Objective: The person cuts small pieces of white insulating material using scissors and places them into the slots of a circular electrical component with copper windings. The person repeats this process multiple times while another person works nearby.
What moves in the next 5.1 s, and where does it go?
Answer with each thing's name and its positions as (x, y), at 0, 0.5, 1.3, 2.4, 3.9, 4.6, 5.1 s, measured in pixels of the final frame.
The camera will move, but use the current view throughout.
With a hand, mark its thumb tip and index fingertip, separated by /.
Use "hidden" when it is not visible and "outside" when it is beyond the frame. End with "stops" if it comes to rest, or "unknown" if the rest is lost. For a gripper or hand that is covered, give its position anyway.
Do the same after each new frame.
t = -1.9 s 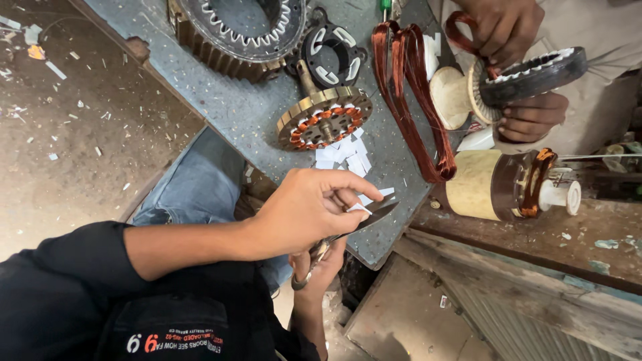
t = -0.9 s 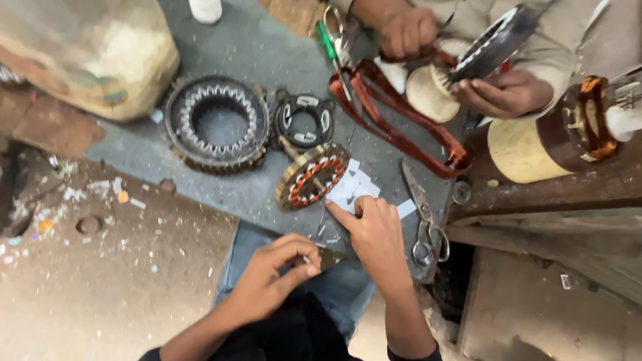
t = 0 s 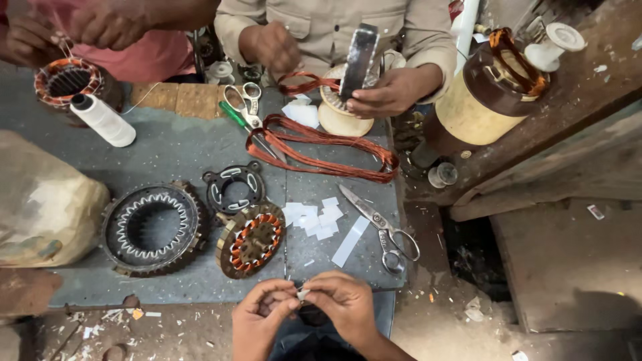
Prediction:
copper-wound rotor with shaft: (251, 239) (251, 239) (251, 239) (276, 245) (292, 267) (288, 272) (289, 275)
small white insulation piece: (301, 294) (309, 290) (307, 251) (282, 253) hidden hidden hidden
left hand: (295, 300)/(291, 283) (303, 301)/(302, 291) (246, 249)/(193, 223) (268, 269)/(263, 247) (284, 284)/(282, 265) (284, 286)/(280, 268) (285, 286)/(279, 269)
right hand: (311, 296)/(310, 289) (318, 296)/(314, 288) (313, 256)/(315, 243) (284, 255)/(290, 247) (303, 281)/(332, 237) (300, 282)/(327, 252) (306, 275)/(329, 262)

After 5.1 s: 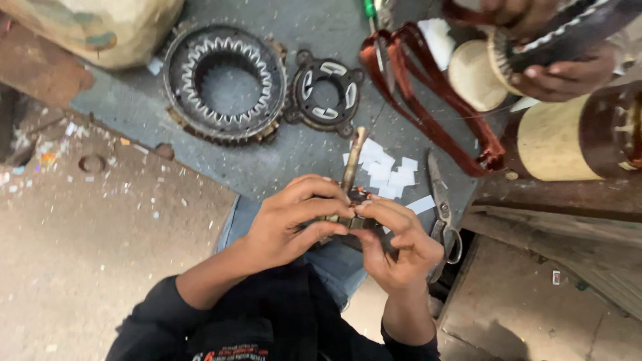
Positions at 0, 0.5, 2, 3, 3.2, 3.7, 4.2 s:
large steel scissors: (442, 211) (442, 211) (442, 211) (443, 209) (442, 207) (449, 255) (356, 256)
copper-wound rotor with shaft: (346, 220) (353, 209) (324, 161) stops
small white insulation piece: hidden hidden hidden (359, 217) (347, 245) (361, 230) (366, 228)
left hand: (342, 231)/(346, 213) (347, 219)/(349, 199) (325, 165)/(316, 128) (332, 247)/(357, 225) (328, 263)/(349, 248) (353, 236)/(357, 221) (364, 229)/(369, 210)
right hand: (359, 227)/(401, 235) (362, 213)/(410, 201) (380, 168)/(392, 142) (429, 248)/(443, 227) (434, 249)/(450, 222) (402, 269)/(431, 245) (333, 303)/(354, 238)

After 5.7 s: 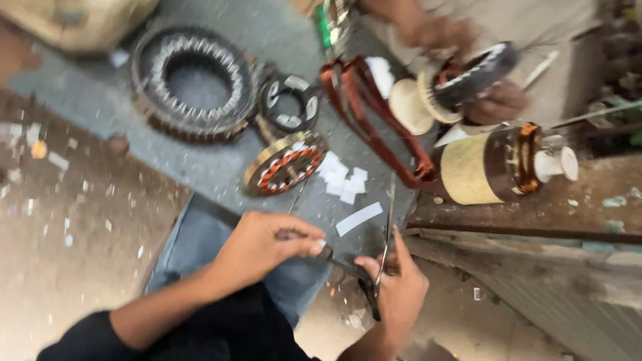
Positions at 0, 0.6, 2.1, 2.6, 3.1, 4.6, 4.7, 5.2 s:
large steel scissors: (385, 251) (383, 211) stops
copper-wound rotor with shaft: (286, 163) (286, 163) (286, 163) (296, 153) stops
small white insulation piece: (322, 244) (330, 242) (295, 174) (299, 158) (301, 156) (299, 151) stops
left hand: (313, 245)/(320, 236) (322, 240)/(326, 242) (262, 174)/(260, 140) (271, 169)/(286, 150) (279, 166)/(292, 145) (277, 162)/(291, 144) stops
right hand: (358, 259)/(397, 226) (324, 260)/(341, 240) (297, 181)/(307, 169) (293, 164)/(304, 157) (300, 160)/(320, 148) (298, 162)/(305, 157) (300, 162)/(311, 157) (297, 158)/(306, 152)

